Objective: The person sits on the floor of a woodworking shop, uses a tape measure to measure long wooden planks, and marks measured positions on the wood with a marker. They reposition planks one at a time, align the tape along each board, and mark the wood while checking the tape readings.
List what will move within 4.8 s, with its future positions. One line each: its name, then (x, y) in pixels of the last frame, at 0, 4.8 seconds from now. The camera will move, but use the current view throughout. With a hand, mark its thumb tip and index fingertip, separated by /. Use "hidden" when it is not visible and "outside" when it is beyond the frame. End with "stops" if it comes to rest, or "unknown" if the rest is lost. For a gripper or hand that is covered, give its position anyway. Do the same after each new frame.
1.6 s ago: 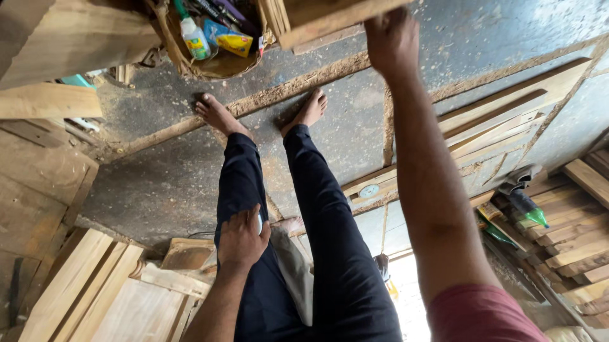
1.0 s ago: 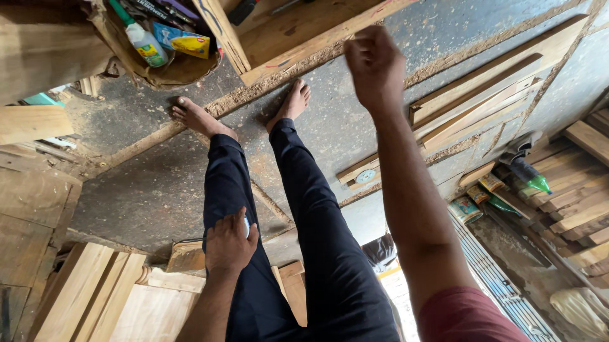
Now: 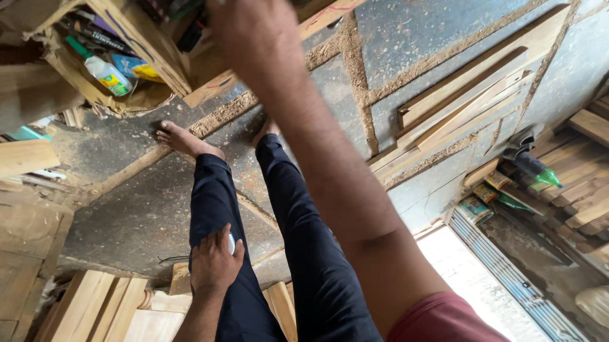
blue and white tape measure: (230, 244) (241, 232)
left hand: (239, 241)/(226, 224) (247, 232)/(234, 216)
right hand: (218, 21)/(218, 10) (249, 34)/(247, 20)

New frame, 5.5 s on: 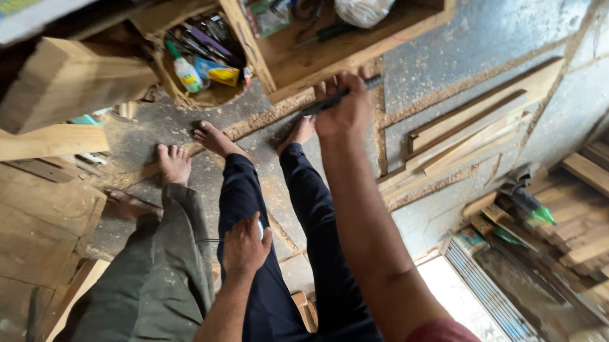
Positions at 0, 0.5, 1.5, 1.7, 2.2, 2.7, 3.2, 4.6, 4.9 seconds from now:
wooden drawer: (333, 38) (304, 38) (312, 44) (312, 44) (312, 44) hidden hidden hidden hidden
blue and white tape measure: (260, 229) (254, 229) hidden hidden (386, 235) (455, 250) outside (333, 165) (336, 162)
black marker: (341, 96) (374, 46) (284, 267) (310, 242) (409, 238) (458, 246) (344, 252) (336, 166) (338, 163)
left hand: (267, 230)/(255, 213) (261, 228)/(249, 211) (192, 172)/(180, 160) (201, 175)/(184, 158) (387, 244)/(382, 230) (485, 247)/(478, 235) outside (377, 151)/(372, 144) (374, 147)/(367, 140)
right hand: (350, 77)/(365, 63) outside (280, 274)/(283, 263) (309, 248)/(309, 243) (395, 259)/(392, 238) (449, 260)/(460, 235) (348, 251)/(341, 243) (336, 163)/(337, 165) unknown

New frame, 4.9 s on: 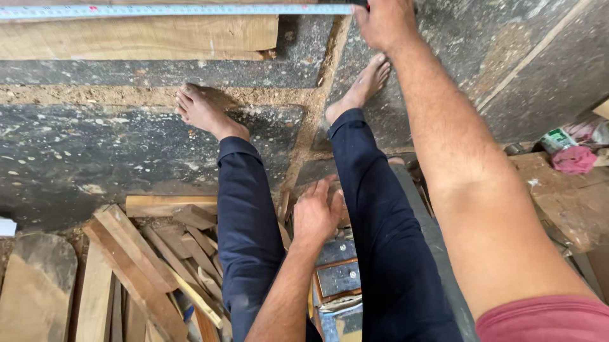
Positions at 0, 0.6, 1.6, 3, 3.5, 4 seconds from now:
blue and white tape measure: (367, 23) (351, 2) (297, 176) (285, 160) (314, 155) (318, 163)
black marker: (365, 2) outside outside (460, 169) outside hidden
thick grey-brown wooden batten: hidden hidden outside (181, 20) outside hidden
left hand: (338, 193)/(332, 175) (329, 180)/(324, 166) (264, 171)/(279, 166) (256, 154)/(260, 143) (289, 137)/(302, 132) (300, 139)/(315, 139)

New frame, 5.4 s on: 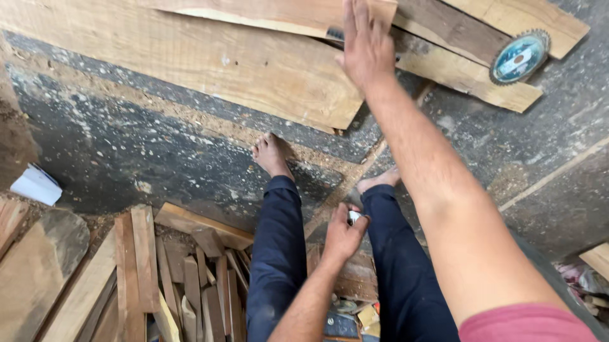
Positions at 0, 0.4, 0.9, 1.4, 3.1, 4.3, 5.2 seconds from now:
blue and white tape measure: (355, 218) (357, 216) (273, 174) hidden hidden hidden hidden
black marker: (336, 34) (311, 79) (376, 100) (514, 65) (434, 73) (506, 39) (427, 18)
short reddish plank: (271, 13) (220, 37) (218, 56) hidden (282, 96) (200, 33) (200, 41)
small teal circular saw blade: (520, 57) (520, 57) (520, 57) (504, 79) hidden (452, 128) (452, 128)
long pale plank with dark knot: (442, 66) (442, 66) (442, 66) (442, 66) (382, 42) outside outside
left hand: (367, 220)/(355, 212) (366, 216)/(360, 211) (287, 164)/(274, 152) unknown
right hand: (338, 62)/(347, 1) (309, 102)/(330, 54) (381, 106)/(378, 82) (512, 81)/(525, 56) (445, 63)/(447, 33) (483, 52)/(487, 28) (432, 33)/outside

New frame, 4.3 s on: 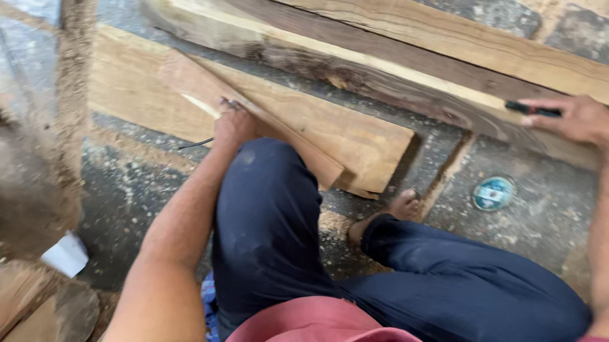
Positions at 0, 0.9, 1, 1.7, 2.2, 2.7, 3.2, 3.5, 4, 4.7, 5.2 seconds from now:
blue and white tape measure: hidden hidden hidden hidden hidden hidden hidden hidden hidden (320, 90) outside
black marker: (533, 109) (449, 98) (470, 76) (481, 53) (476, 44) (394, 97) (411, 146) (430, 166) (535, 128) (429, 103) (595, 141)
short reddish plank: (252, 116) (253, 120) (252, 118) (251, 117) (253, 119) (254, 117) (246, 121) (236, 107) (266, 131) stops
long pale plank with dark knot: (381, 81) (375, 62) (375, 56) (388, 17) (396, 9) (403, 13) stops
left hand: (267, 135)/(237, 102) (273, 138)/(229, 85) (273, 138)/(230, 87) (272, 141)/(230, 87) (269, 142)/(229, 91) (267, 137)/(229, 91) (237, 115)/(225, 92) (237, 103)/(232, 83) (272, 78)/(280, 34) (308, 105)/(332, 67) (233, 4)/(230, 1)
right hand: (513, 121)/(510, 102) (457, 108)/(458, 57) (459, 109)/(459, 58) (484, 69)/(495, 21) (463, 73)/(496, 11) (390, 104)/(384, 93) (408, 160)/(410, 148) (436, 183)/(437, 174) (514, 141)/(520, 125) (411, 112)/(412, 106) outside

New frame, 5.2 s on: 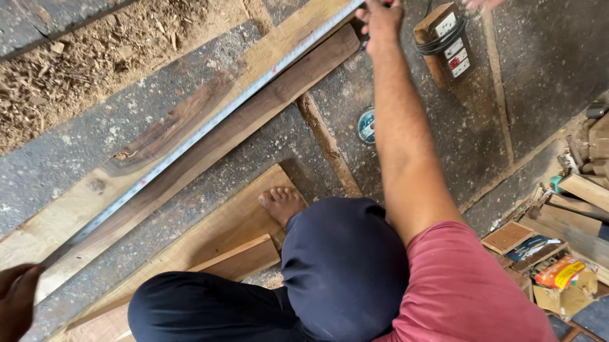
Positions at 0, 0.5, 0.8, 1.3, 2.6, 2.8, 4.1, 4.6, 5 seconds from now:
blue and white tape measure: (33, 271) (55, 242) (55, 231) (52, 232) (182, 240) (165, 243) (155, 235) (152, 227) (166, 222)
black marker: (369, 34) (314, 90) (272, 135) (285, 142) (228, 78) (226, 70) (276, 124) (267, 102) (253, 93)
long pale plank with dark knot: (167, 138) (167, 138) (167, 138) (167, 138) (157, 137) (162, 133) (191, 166) (163, 174) (161, 153)
left hand: (53, 252)/(50, 251) (61, 222)/(58, 230) (64, 207)/(57, 209) (60, 204)/(51, 210) (164, 211)/(172, 206) (139, 217)/(146, 213) (128, 205)/(136, 205) (114, 205)/(120, 205) (141, 195)/(147, 188)
right hand: outside (299, 68)/(304, 69) (271, 137)/(264, 134) (273, 135)/(266, 135) (240, 97)/(208, 56) (244, 92)/(212, 58) (280, 128)/(264, 111) (272, 118)/(252, 81) (260, 106)/(238, 70)

